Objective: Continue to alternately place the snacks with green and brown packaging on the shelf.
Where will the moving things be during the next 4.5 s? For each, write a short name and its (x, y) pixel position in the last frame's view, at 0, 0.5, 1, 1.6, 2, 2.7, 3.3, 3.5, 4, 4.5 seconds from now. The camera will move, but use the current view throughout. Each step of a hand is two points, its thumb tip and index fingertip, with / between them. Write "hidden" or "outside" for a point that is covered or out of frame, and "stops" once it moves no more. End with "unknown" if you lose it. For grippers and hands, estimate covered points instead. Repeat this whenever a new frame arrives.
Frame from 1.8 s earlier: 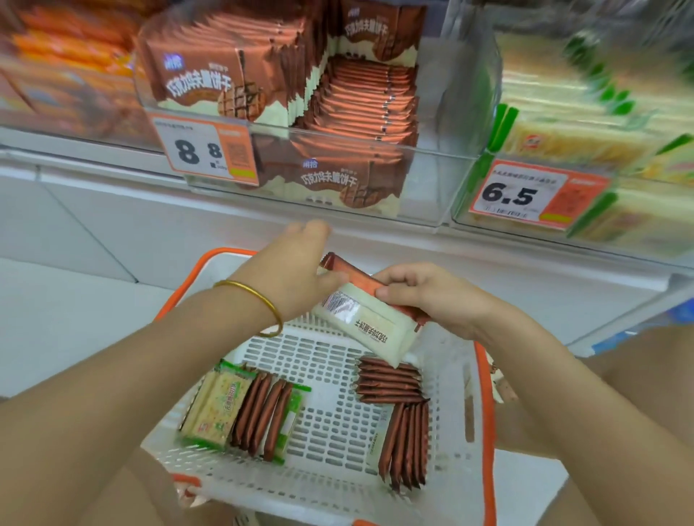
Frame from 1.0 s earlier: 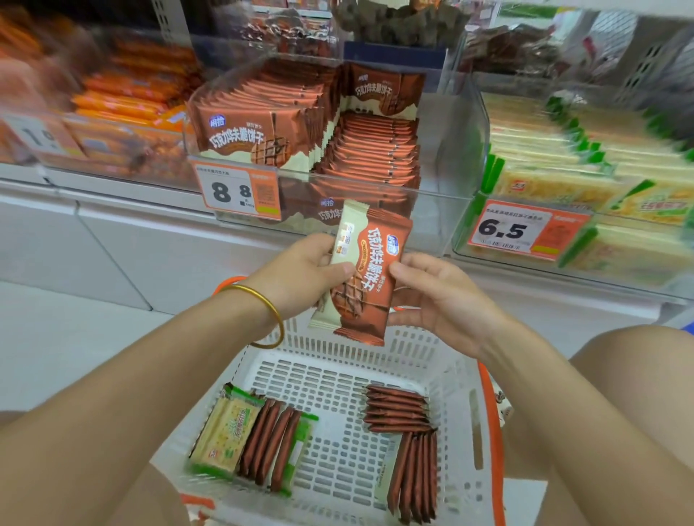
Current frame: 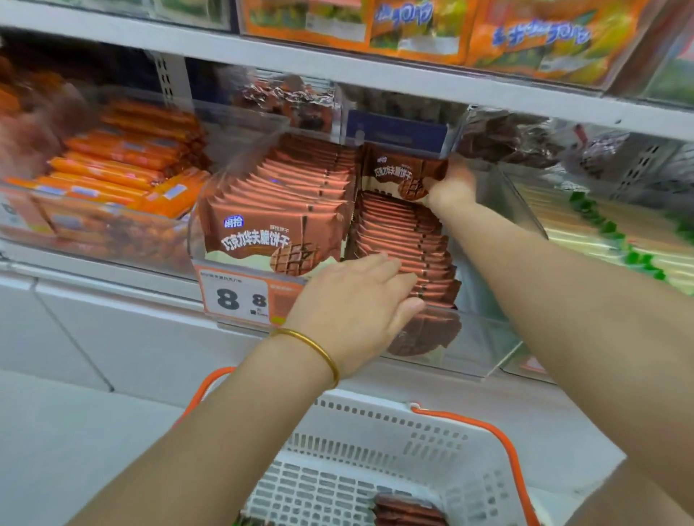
brown chocolate waffle packet: (408, 504) (408, 504) (408, 504) (408, 504) (395, 501) (394, 491) (430, 431) (395, 429) (414, 293) (437, 178)
left hand: (417, 300)/(403, 300) (415, 295)/(398, 284) (414, 295)/(398, 287) (423, 353)/(419, 310) (400, 503)/(392, 471) (380, 490)/(396, 443) (412, 451)/(422, 439) (394, 456)/(392, 426) (421, 310)/(418, 307) (423, 270)/(410, 273)
right hand: (432, 173)/(434, 163) (426, 173)/(449, 162) (428, 182)/(457, 168) (511, 328)/(509, 318) (418, 518)/(412, 490) (400, 473)/(393, 471) (457, 410)/(415, 453) (486, 367)/(427, 398) (434, 369)/(414, 349) (452, 182)/(463, 172)

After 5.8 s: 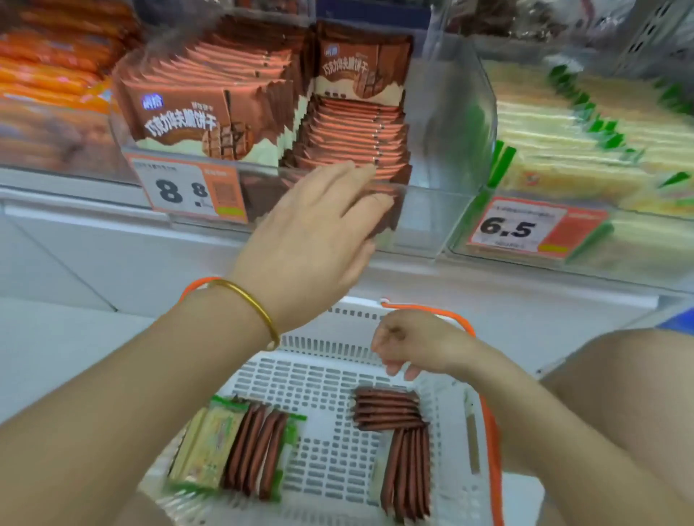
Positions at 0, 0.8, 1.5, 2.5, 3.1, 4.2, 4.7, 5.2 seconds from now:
brown chocolate waffle packet: (387, 394) (374, 383) (349, 270) (353, 67) (350, 66) hidden (358, 79) (358, 79)
brown chocolate waffle packet: (387, 402) (387, 402) (387, 402) (387, 402) (387, 402) (373, 391) (374, 354) (363, 233)
left hand: (362, 239)/(370, 200) (336, 241)/(367, 201) (330, 279)/(336, 264) (364, 177)/(360, 182) (358, 194)/(352, 186) (341, 358)/(355, 341) (334, 365)/(352, 331) (350, 241)/(360, 234)
right hand: (383, 349)/(378, 358) (389, 378)/(386, 379) (422, 234)/(372, 291) (379, 54)/(378, 41) (395, 44)/(388, 16) (389, 388)/(386, 390) (363, 326)/(348, 344) (364, 250)/(370, 246)

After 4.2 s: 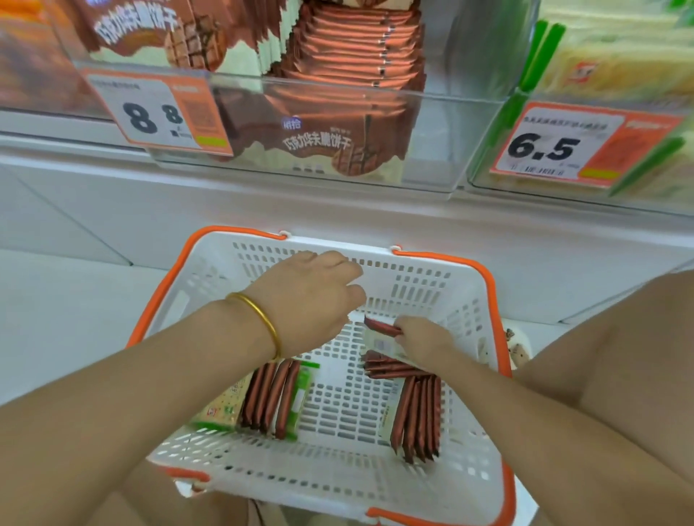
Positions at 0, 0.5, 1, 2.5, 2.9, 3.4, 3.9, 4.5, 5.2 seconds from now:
brown chocolate waffle packet: (385, 337) (380, 298) (363, 156) outside outside outside outside outside hidden
brown chocolate waffle packet: (387, 361) (387, 361) (387, 361) (387, 361) (381, 356) (387, 336) (370, 240) (355, 40) outside
left hand: (345, 302)/(361, 285) (336, 308)/(355, 273) (343, 160)/(355, 150) (352, 165)/(368, 83) (334, 171)/(367, 79) (336, 170)/(368, 72) (334, 257)/(347, 229) (289, 60)/(299, 58) (351, 83)/(348, 119)
right hand: (401, 334)/(398, 336) (368, 268)/(352, 287) (361, 170)/(367, 166) (401, 259)/(404, 257) (389, 375)/(393, 342) (394, 325)/(394, 329) (401, 193)/(347, 243) (372, 32)/(379, 42) outside

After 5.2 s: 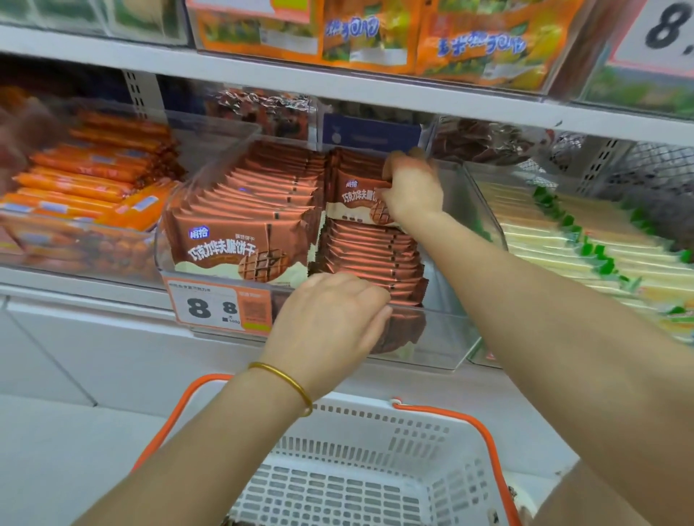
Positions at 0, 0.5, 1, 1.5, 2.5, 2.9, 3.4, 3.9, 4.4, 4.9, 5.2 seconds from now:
brown chocolate waffle packet: outside outside outside (397, 520) (398, 340) (373, 202) (362, 202) (372, 206) stops
brown chocolate waffle packet: outside outside outside outside outside outside outside outside outside (395, 512) (421, 501)
left hand: (386, 303)/(375, 316) (378, 337)/(394, 310) (377, 480)/(385, 460) (349, 498)/(374, 472) (398, 332)/(391, 325) (387, 318)/(373, 301) (381, 322)/(367, 309) (392, 367)/(398, 339) (389, 490)/(394, 455) (382, 506)/(393, 461) outside/(410, 462)
right hand: (383, 186)/(390, 165) (429, 279)/(421, 272) outside (395, 506)/(403, 512) (404, 351)/(409, 340) (391, 199)/(389, 182) (376, 200)/(387, 178) (428, 315)/(431, 298) outside/(396, 499) (397, 506)/(402, 524) (397, 459)/(391, 464)

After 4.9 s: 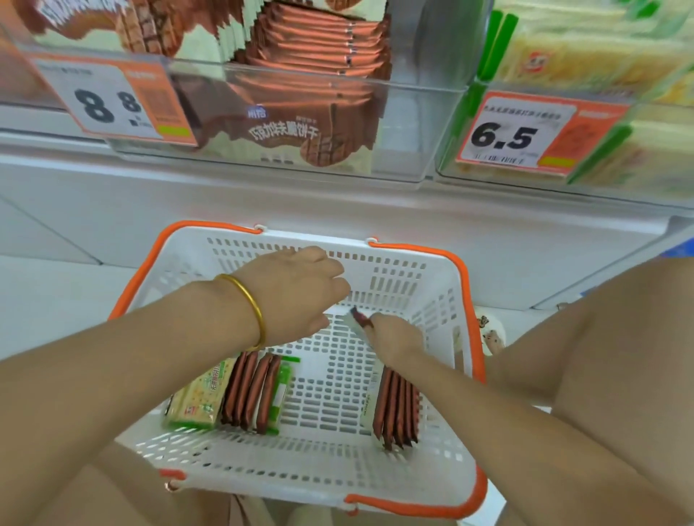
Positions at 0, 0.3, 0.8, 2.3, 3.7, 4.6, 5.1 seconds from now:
brown chocolate waffle packet: (361, 325) (359, 294) (311, 154) outside outside hidden hidden
brown chocolate waffle packet: (381, 402) (381, 402) (381, 402) (381, 402) (351, 277) outside outside
left hand: (337, 312)/(354, 280) (339, 345)/(368, 277) (290, 121)/(272, 61) (294, 113)/(309, 76) (322, 251)/(324, 244) (275, 87)/(283, 94) (287, 116)/(304, 81)
right hand: (372, 328)/(376, 340) (358, 277)/(350, 282) (356, 181)/(373, 146) (364, 18)/outside (374, 280)/(369, 256) outside (342, 20)/outside

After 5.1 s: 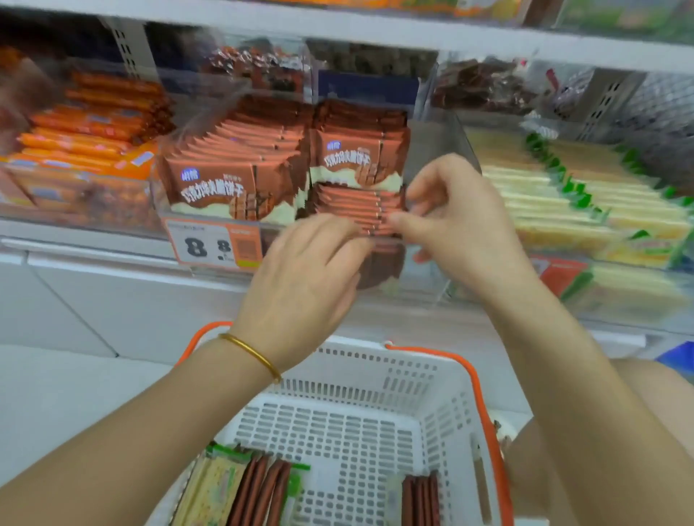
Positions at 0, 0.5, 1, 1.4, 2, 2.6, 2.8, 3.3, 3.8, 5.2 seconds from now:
brown chocolate waffle packet: (407, 500) outside (387, 460) (392, 373) (358, 162) (357, 170) (357, 170) (357, 170) (357, 170) hidden
brown chocolate waffle packet: (419, 500) (419, 500) (419, 500) (419, 500) (419, 500) (419, 500) (419, 500) outside (386, 435) (352, 168)
left hand: (348, 269)/(359, 243) (356, 423)/(361, 400) (365, 431)/(371, 394) (367, 350)/(371, 333) (336, 278)/(344, 234) (341, 285)/(360, 247) (362, 372)/(367, 348) (376, 420)/(385, 399) (363, 399)/(359, 375) (323, 256)/(338, 228)
right hand: (389, 213)/(414, 193) (425, 519)/(395, 505) (396, 441)/(389, 437) (411, 376)/(418, 351) (374, 158)/(392, 137) (403, 185)/(431, 158) (420, 380)/(420, 372) (433, 510)/(417, 510) (402, 420)/(390, 416) (370, 174)/(413, 152)

